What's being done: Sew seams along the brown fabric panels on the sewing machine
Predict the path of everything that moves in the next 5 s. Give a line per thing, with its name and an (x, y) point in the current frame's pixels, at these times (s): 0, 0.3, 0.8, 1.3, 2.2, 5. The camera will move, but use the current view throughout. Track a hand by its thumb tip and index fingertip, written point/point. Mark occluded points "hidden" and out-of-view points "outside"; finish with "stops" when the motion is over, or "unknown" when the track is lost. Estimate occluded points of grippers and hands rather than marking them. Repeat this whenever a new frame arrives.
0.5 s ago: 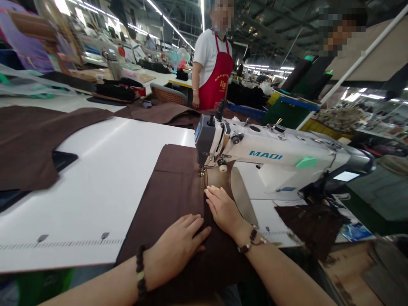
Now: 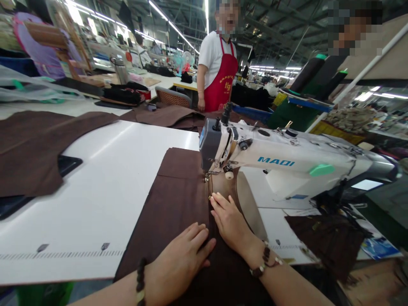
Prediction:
brown fabric panel with zipper: (193, 214) (193, 215) (194, 211) (194, 209) (196, 195) (194, 184)
left hand: (209, 261)/(215, 242) (213, 261)/(217, 241) (212, 254)/(216, 238) (211, 250)/(216, 233) (208, 226)/(213, 213) (207, 217)/(212, 203)
right hand: (215, 211)/(208, 199) (216, 211)/(209, 199) (215, 208)/(209, 196) (214, 204)/(209, 193) (213, 189)/(208, 179) (215, 193)/(206, 185)

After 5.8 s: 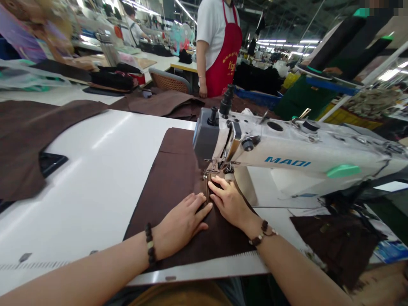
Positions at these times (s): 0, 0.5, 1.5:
brown fabric panel with zipper: (190, 189) (189, 186) (189, 179)
left hand: (207, 226)/(213, 204) (207, 223)/(212, 203) (207, 213)/(212, 195)
right hand: (214, 194)/(207, 184) (214, 191)/(208, 181) (212, 185)/(207, 176)

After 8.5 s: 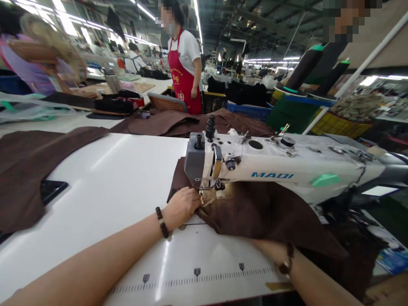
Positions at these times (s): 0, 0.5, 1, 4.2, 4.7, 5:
brown fabric panel with zipper: (255, 211) (250, 203) (246, 208) (240, 206) (239, 207) (243, 206)
left hand: (199, 204)/(199, 208) (200, 201)/(197, 205) (197, 222)/(196, 205) (206, 224)/(202, 198) (205, 225)/(199, 201) (205, 225)/(198, 200)

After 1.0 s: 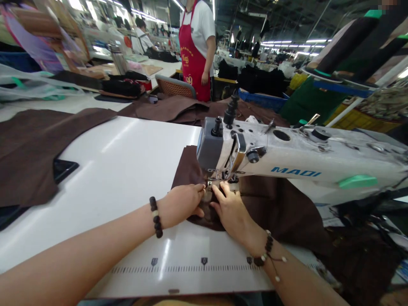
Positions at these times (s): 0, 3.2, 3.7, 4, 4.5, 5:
left hand: (204, 212)/(204, 194) (213, 214)/(209, 188) (212, 215)/(206, 190) (212, 215)/(206, 190) (212, 215)/(206, 189) (212, 211)/(209, 186)

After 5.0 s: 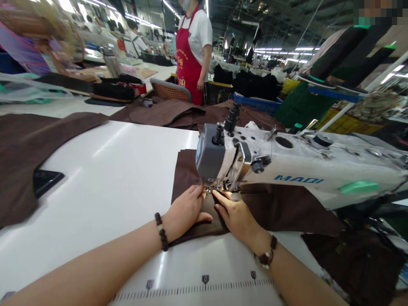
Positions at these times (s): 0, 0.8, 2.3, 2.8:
brown fabric panel with zipper: (255, 205) (255, 205) (219, 254) (220, 255)
left hand: (212, 222)/(208, 194) (212, 218)/(206, 194) (211, 232)/(211, 210) (209, 231)/(210, 206)
right hand: (218, 205)/(211, 192) (217, 202)/(212, 190) (218, 218)/(212, 201) (220, 218)/(213, 202)

